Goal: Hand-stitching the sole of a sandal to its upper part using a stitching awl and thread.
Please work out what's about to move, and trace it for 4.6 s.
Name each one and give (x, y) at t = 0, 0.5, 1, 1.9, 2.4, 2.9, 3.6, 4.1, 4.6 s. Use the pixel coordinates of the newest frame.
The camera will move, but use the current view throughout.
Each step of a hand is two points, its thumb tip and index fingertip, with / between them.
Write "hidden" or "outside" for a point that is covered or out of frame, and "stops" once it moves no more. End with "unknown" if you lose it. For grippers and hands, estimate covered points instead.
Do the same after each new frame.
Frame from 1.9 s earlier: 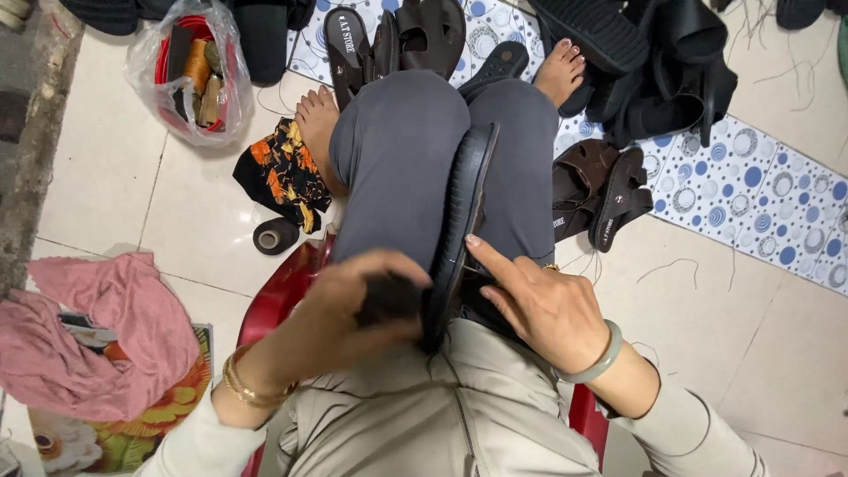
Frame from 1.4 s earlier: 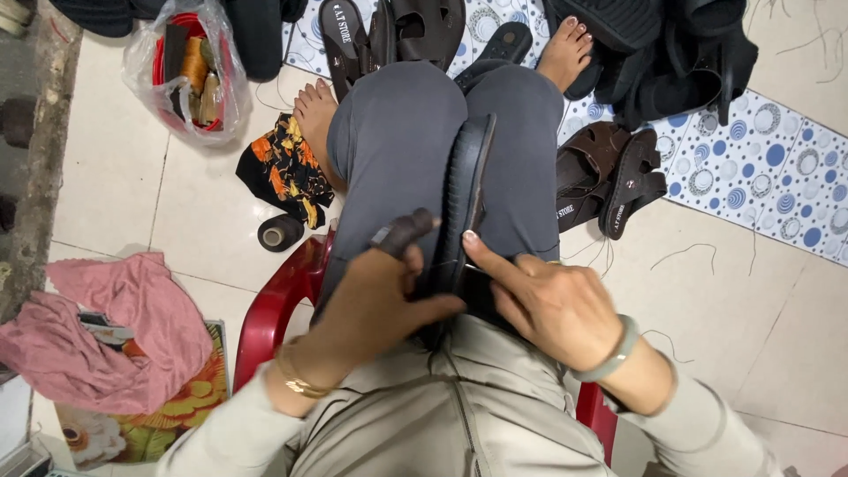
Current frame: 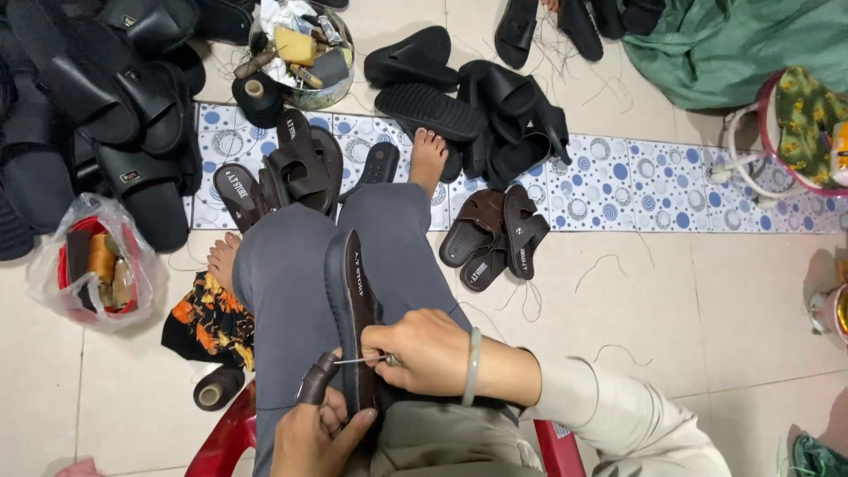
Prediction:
dark brown sandal with black sole: (355, 331) (357, 331) (357, 331) (354, 318) (362, 313) (353, 344) (360, 322) stops
wooden-handled stitching awl: (390, 358) (619, 226) (433, 341) hidden hidden (401, 357) (464, 334) (427, 332) (596, 299)
thin dark stitching thread: (337, 362) hidden hidden (246, 339) (257, 343) (313, 344) (399, 345) (384, 347) (493, 304)
left hand: (370, 416)/(334, 349) (327, 462)/(288, 475) (231, 192)/(263, 181) (382, 404)/(330, 320) (391, 386)/(337, 333) (322, 424)/(310, 383) (360, 382)/(326, 328) (349, 406)/(327, 360) (346, 443)/(317, 451)
right hand: (385, 364)/(381, 361) (587, 221)/(589, 220) (403, 348)/(428, 349) (393, 354)/(362, 337) (394, 346)/(344, 320) (381, 371)/(362, 326) (470, 349)/(422, 303) (399, 345)/(400, 321) (619, 273)/(620, 267)

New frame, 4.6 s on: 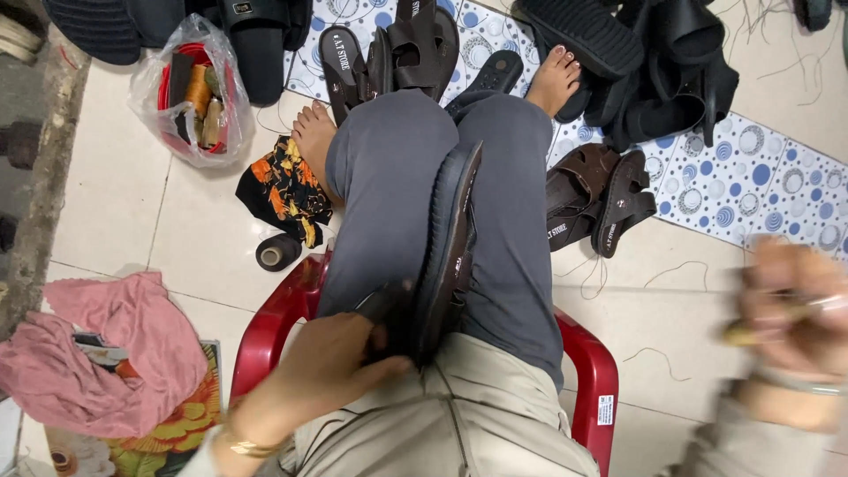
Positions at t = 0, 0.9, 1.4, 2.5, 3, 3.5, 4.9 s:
wooden-handled stitching awl: (755, 329) (547, 256) hidden (485, 281) (499, 273) (571, 294) (528, 273)
thin dark stitching thread: (623, 289) (428, 241) (333, 217) (428, 260) (434, 255) (500, 272) hidden
left hand: (406, 363)/(374, 357) (336, 13)/(377, 30) (454, 323)/(426, 219) (421, 358)/(419, 341) (456, 310)/(431, 212) (402, 307)/(413, 285) (368, 6)/(411, 26)
right hand: (814, 313)/(811, 305) (529, 266)/(529, 249) (489, 286)/(464, 255) (473, 285)/(467, 232) (494, 287)/(468, 235) (545, 291)/(547, 312) (496, 262)/(520, 282)

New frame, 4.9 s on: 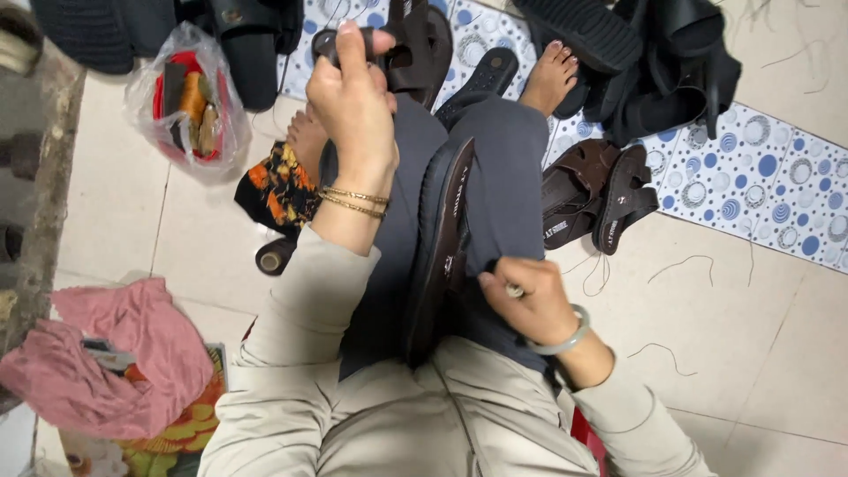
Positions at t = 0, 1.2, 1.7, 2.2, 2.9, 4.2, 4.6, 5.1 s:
dark brown sandal with black sole: (440, 249) (439, 253) (434, 258) (438, 272) (435, 260) (433, 264) (436, 258) (436, 258)
wooden-handled stitching awl: (513, 290) hidden hidden (504, 329) (478, 283) (835, 217) (522, 278) (501, 267)
thin dark stitching thread: hidden hidden hidden (327, 244) (417, 270) (489, 264) (438, 240) (377, 211)
left hand: (343, 26)/(389, 43) (470, 331)/(419, 229) (464, 333)/(415, 229) (399, 288)/(381, 285) (422, 301)/(403, 230) (380, 344)/(374, 349) (391, 47)/(409, 65) (251, 113)/(248, 126)
right hand: (484, 275)/(509, 294) (508, 281)/(451, 241) (455, 279)/(436, 234) outside/(371, 449) (472, 290)/(449, 245) (790, 200)/(807, 192) (489, 276)/(505, 283) (501, 277)/(482, 249)

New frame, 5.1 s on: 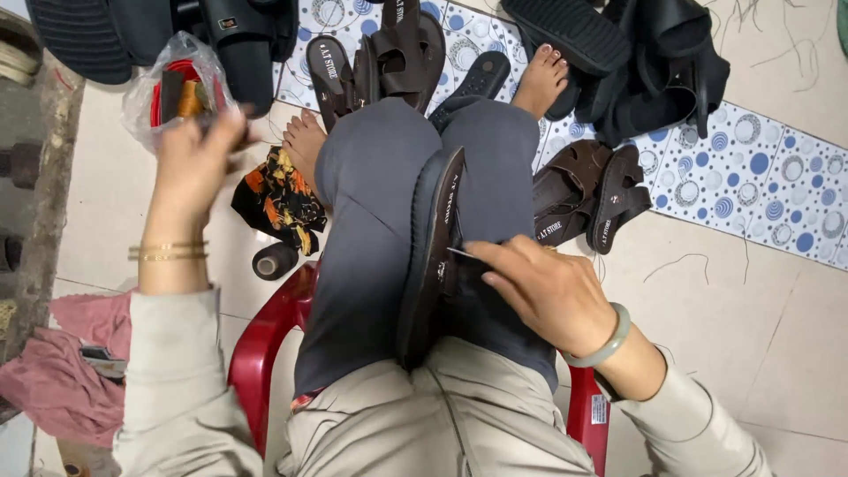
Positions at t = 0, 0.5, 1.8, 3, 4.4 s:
wooden-handled stitching awl: (490, 262) (466, 269) (466, 265) (480, 268) (477, 242)
thin dark stitching thread: (371, 212) hidden (408, 248) (447, 260) (365, 223)
left hand: (246, 118)/(244, 131) (442, 313)/(406, 216) (414, 322)/(408, 306) (429, 315)/(404, 247) (253, 138)/(231, 124)
right hand: (493, 273)/(473, 246) (474, 275)/(447, 247) (454, 271)/(438, 219) (456, 276)/(452, 271) (491, 258)/(467, 227)

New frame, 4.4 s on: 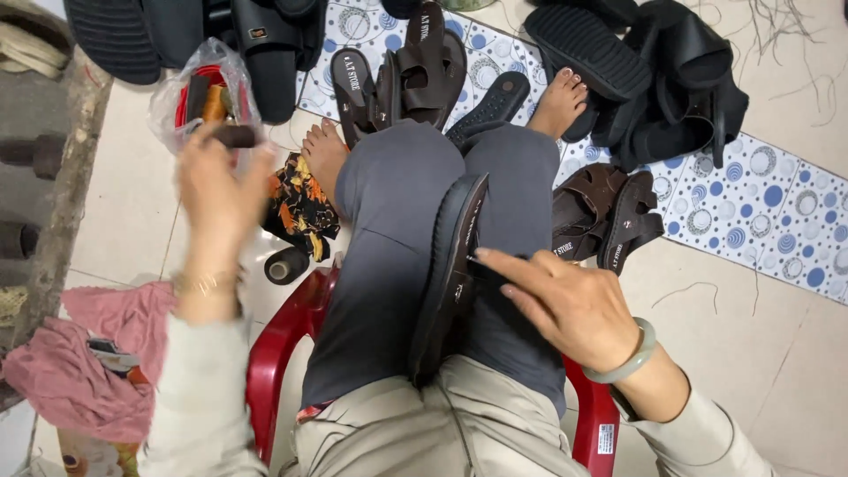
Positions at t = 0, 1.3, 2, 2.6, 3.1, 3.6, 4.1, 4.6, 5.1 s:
wooden-handled stitching awl: (504, 270) (496, 279) (544, 285) (515, 264) (516, 278) (533, 272) (495, 275) (733, 245) (516, 277)
thin dark stitching thread: (387, 238) (434, 263) (490, 273) (477, 272) (476, 270) (482, 270) (446, 269) (520, 267) hidden
left hand: (285, 150)/(265, 135) (418, 316)/(410, 279) (456, 301)/(440, 231) (449, 343)/(420, 260) (450, 334)/(429, 256) (452, 335)/(432, 258) (452, 336)/(431, 257) (422, 299)/(451, 299) (348, 12)/(383, 20)
right hand: (513, 284)/(492, 253) (485, 291)/(491, 279) (553, 295)/(511, 246) (493, 277)/(494, 271) (481, 296)/(481, 268) (491, 278)/(492, 262) (477, 283)/(483, 285) (705, 239)/(709, 198) (488, 260)/(516, 287)

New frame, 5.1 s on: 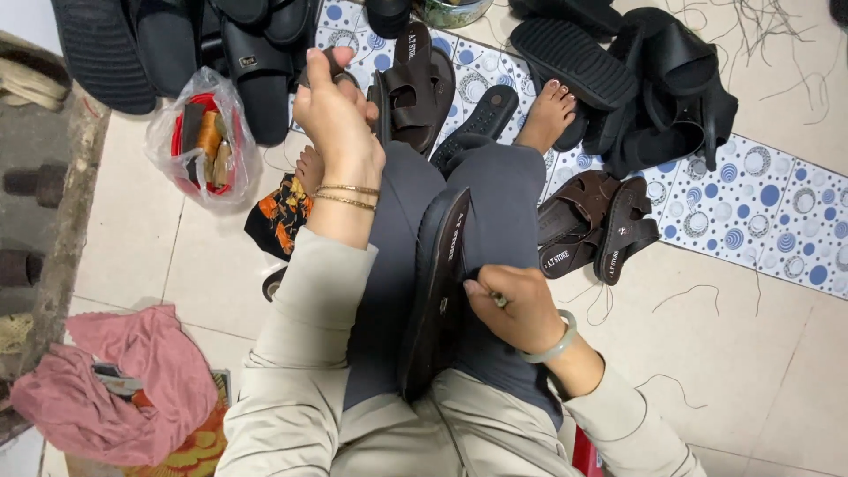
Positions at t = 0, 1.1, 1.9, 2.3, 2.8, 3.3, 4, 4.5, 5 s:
wooden-handled stitching awl: (497, 298) hidden hidden (481, 295) (515, 293) (512, 293) (483, 294) (544, 282) (534, 262)
thin dark stitching thread: hidden hidden hidden (416, 283) (461, 285) (473, 280) (449, 283) hidden hidden
left hand: (317, 54)/(353, 58) (448, 334)/(414, 245) (456, 338)/(414, 250) (417, 363)/(422, 343) (448, 324)/(427, 246) (434, 331)/(411, 271) (446, 343)/(398, 354) (423, 219)/(449, 223) (332, 68)/(357, 85)
right hand: (469, 282)/(497, 308) (480, 302)/(449, 284) (462, 286)/(441, 253) (470, 297)/(454, 257) (528, 299)/(486, 260) (486, 296)/(493, 286) (487, 284)/(489, 285) (539, 286)/(525, 253) (512, 268)/(516, 263)

